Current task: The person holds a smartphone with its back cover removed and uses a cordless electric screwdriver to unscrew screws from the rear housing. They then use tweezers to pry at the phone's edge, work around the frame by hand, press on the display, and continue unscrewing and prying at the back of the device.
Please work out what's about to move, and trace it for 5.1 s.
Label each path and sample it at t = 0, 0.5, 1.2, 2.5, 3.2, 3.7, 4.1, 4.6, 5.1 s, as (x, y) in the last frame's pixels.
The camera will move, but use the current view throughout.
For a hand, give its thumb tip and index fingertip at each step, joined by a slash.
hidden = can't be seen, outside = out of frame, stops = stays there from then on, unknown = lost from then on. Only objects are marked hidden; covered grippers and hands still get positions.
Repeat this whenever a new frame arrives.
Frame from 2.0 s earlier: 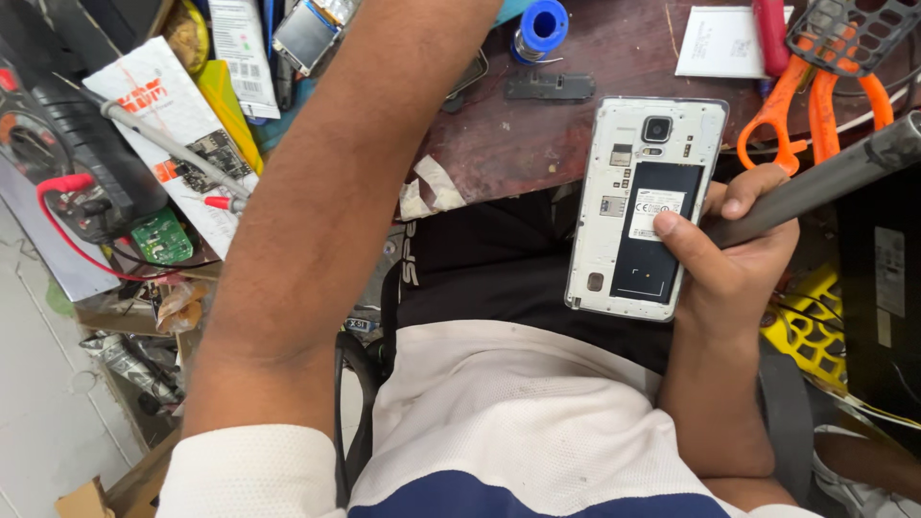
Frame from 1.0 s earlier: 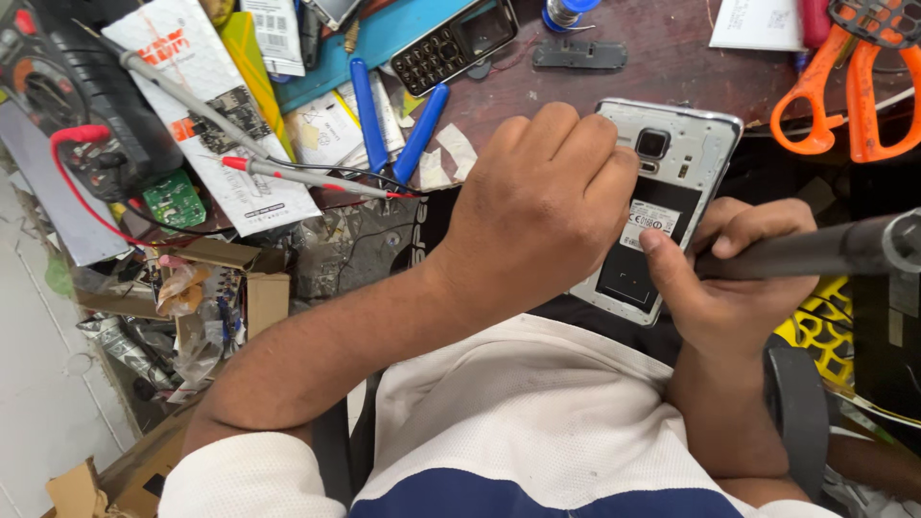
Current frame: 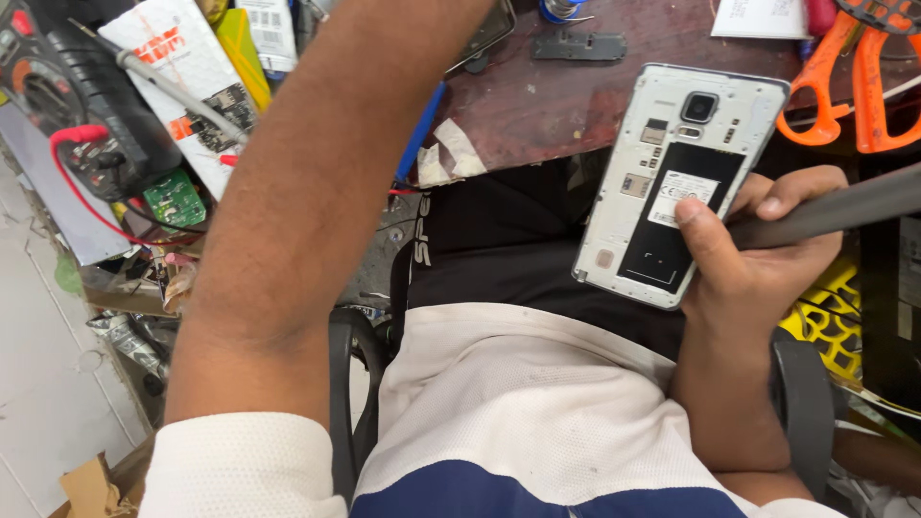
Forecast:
white smartphone without back cover: (679, 186) (690, 180) (691, 191) (702, 182) (699, 182) (682, 192) (659, 194) (659, 193) (629, 187)
grey cordless electric screwdriver: (832, 210) (837, 211) (819, 263) (829, 244) (833, 240) (830, 242) (795, 239) (775, 241) (728, 219)
right hand: (685, 207)/(767, 219) (694, 202)/(782, 213) (674, 222)/(763, 239) (689, 213)/(776, 229) (688, 206)/(775, 227) (680, 210)/(763, 228) (665, 211)/(737, 228) (662, 215)/(729, 231) (638, 209)/(684, 224)

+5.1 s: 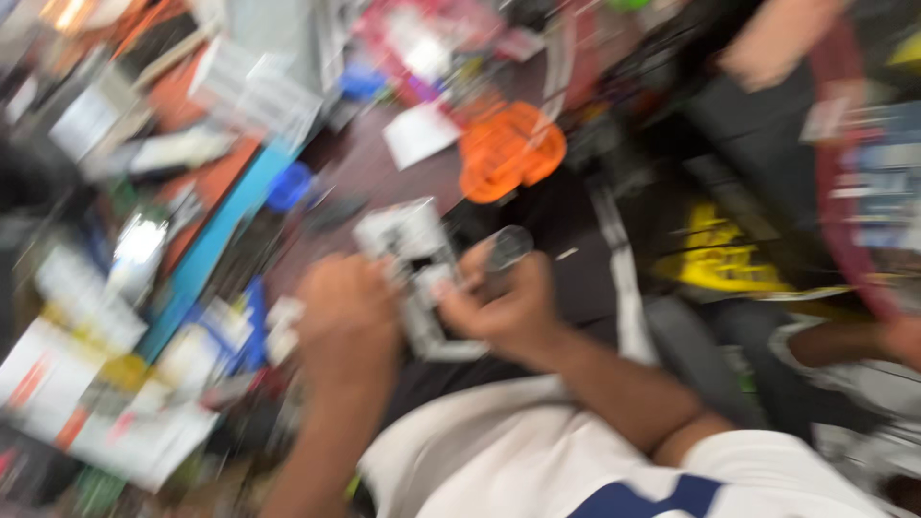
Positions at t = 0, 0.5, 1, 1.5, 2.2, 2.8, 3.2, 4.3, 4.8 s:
white smartphone without back cover: (419, 281) (426, 269) (443, 265) (448, 262) (428, 261) (447, 260) (455, 257) (447, 275) (461, 252)
grey cordless electric screwdriver: (499, 263) (500, 242) (527, 233) (545, 232) (542, 271) (545, 232) (557, 231) (556, 249) (562, 220)
left hand: (377, 275)/(366, 281) (205, 189)/(191, 193) unknown
right hand: (438, 290)/(471, 283) (448, 277)/(478, 268) (456, 266)/(497, 253) (459, 268)/(506, 253) (459, 284)/(506, 273) (462, 269)/(510, 256) (466, 266)/(519, 251) (461, 283)/(512, 265) (476, 259)/(527, 241)

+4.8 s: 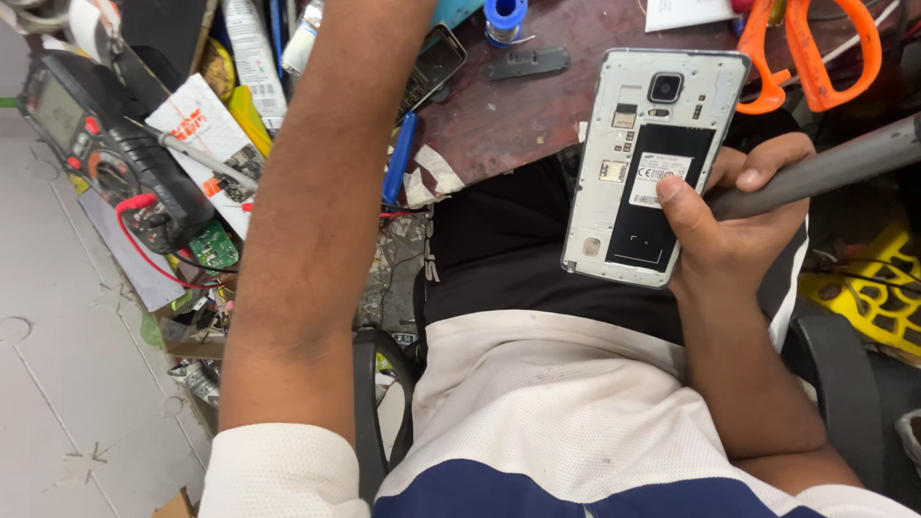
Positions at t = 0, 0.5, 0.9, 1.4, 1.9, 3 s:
white smartphone without back cover: (651, 167) (677, 156) (673, 163) (528, 163) (520, 160) (517, 179)
grey cordless electric screwdriver: (820, 171) (824, 183) (810, 197) (736, 189) (714, 319) (690, 343)
right hand: (667, 181)/(745, 183) (695, 180)/(769, 187) (689, 191)/(757, 196) (705, 194)/(734, 173) (757, 342)/(747, 387) (726, 355)/(699, 403)

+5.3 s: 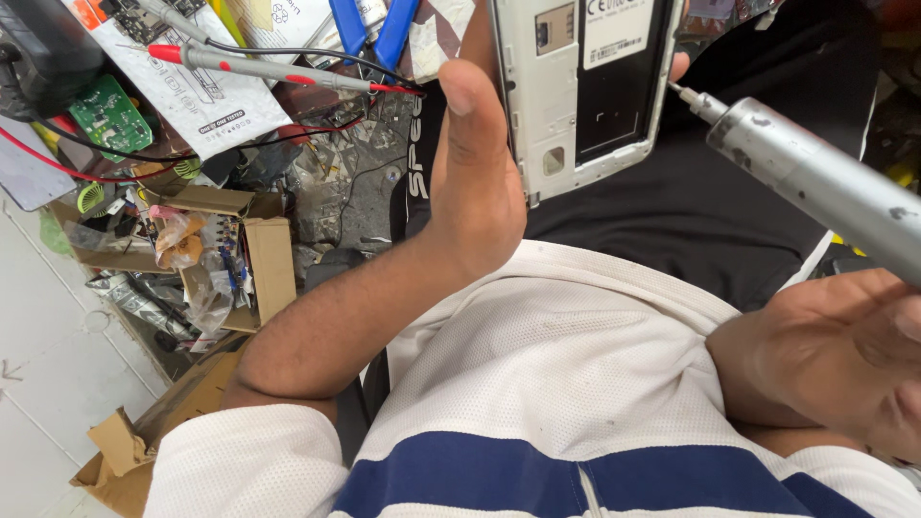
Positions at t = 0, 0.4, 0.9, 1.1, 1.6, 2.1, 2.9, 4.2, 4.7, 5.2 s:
white smartphone without back cover: (590, 26) (592, 31) (590, 43) (589, 41) (589, 39) (591, 41) (552, 36) (516, 47) stops
grey cordless electric screwdriver: (871, 213) (863, 210) (858, 207) (861, 207) (860, 212) (867, 209) (846, 248) (801, 253) (810, 263) (797, 267)
left hand: (457, 106)/(586, 14) (464, 136)/(580, 5) (501, 168)/outside (494, 168)/outside (503, 161)/outside (600, 159)/outside (572, 126)/(463, 9) (542, 119)/(454, 29) (543, 115)/(480, 58) (543, 110)/(482, 48)
right hand: outside/(899, 301) (889, 326)/(890, 315) (881, 277)/(878, 261) (900, 288)/(883, 276) (894, 302)/(884, 283) (892, 314)/(883, 311) (882, 331)/(861, 302) (835, 306)/(891, 310) (795, 318)/(842, 320) (844, 347)/(861, 292)

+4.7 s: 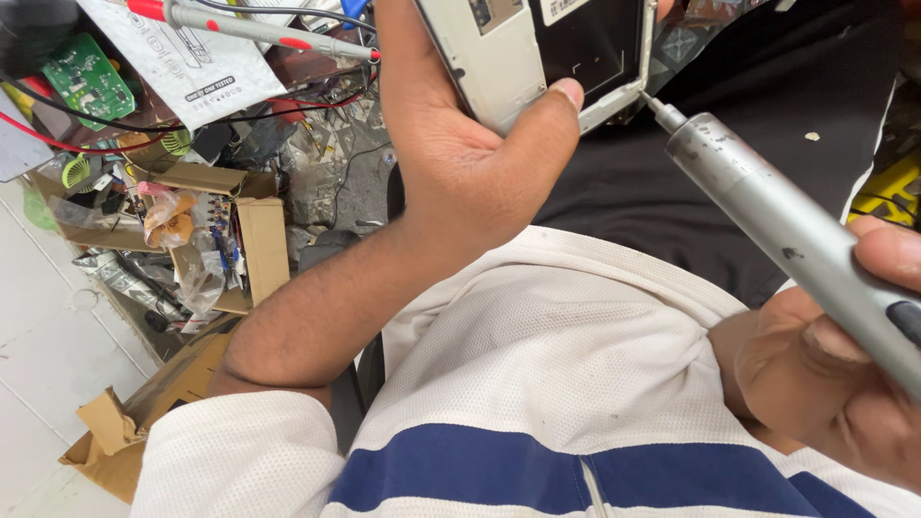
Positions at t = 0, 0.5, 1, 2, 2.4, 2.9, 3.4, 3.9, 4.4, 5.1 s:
white smartphone without back cover: (532, 11) (534, 9) (533, 11) (535, 20) (532, 24) (529, 21) (535, 22) (532, 25) (598, 16) (585, 32)
grey cordless electric screwdriver: (820, 256) (813, 259) (882, 269) (788, 285) (756, 269) (755, 273) (765, 276) (810, 303) (903, 217) (789, 282)
left hand: (559, 89)/(496, 21) (559, 83)/(498, 10) (560, 71)/(494, 17) (561, 80)/(501, 37) (555, 77)/(498, 37) (557, 74)/(501, 40) (562, 73)/(500, 39) (555, 67)/(496, 49) (657, 96)/(624, 27) (527, 39)/(554, 42)
right hand: (802, 311)/(851, 314) (861, 343)/(878, 286) (910, 374)/outside (777, 331)/(822, 335) (784, 279)/(777, 330) (794, 287)/(764, 346) (794, 313)/(866, 331) (827, 342)/(892, 354) outside (832, 347)/(871, 348)

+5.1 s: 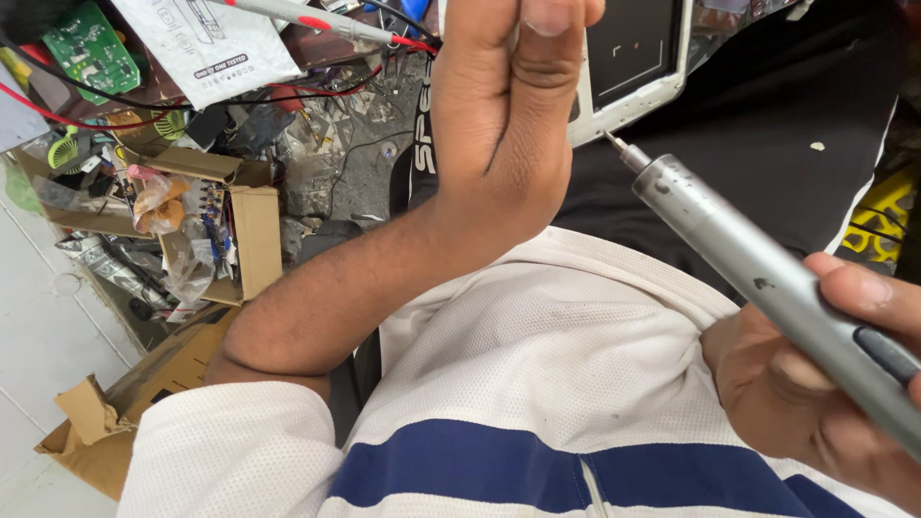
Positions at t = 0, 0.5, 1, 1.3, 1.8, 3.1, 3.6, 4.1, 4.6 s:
white smartphone without back cover: (619, 22) (611, 31) (617, 27) (635, 23) (643, 26) (662, 9) (704, 19) (704, 20) (693, 24)
grey cordless electric screwdriver: (789, 288) (792, 286) (751, 262) (779, 261) (801, 255) (898, 225) (857, 272) (825, 265) (790, 247)
left hand: (560, 25)/(585, 31) (548, 28)/(577, 37) (544, 29)/(573, 48) (561, 39)/(587, 67) (575, 46)/(593, 62) (696, 91)/(686, 73) (632, 62)/(640, 95) (632, 72)/(642, 101) (625, 61)/(626, 102)
right hand: (828, 353)/(866, 354) (816, 338)/(866, 344) (796, 329)/(826, 341) (811, 341)/(831, 312) (829, 328)/(851, 299) (920, 378)/outside (917, 379)/(915, 318) (868, 340)/(892, 258) (823, 299)/(873, 285)

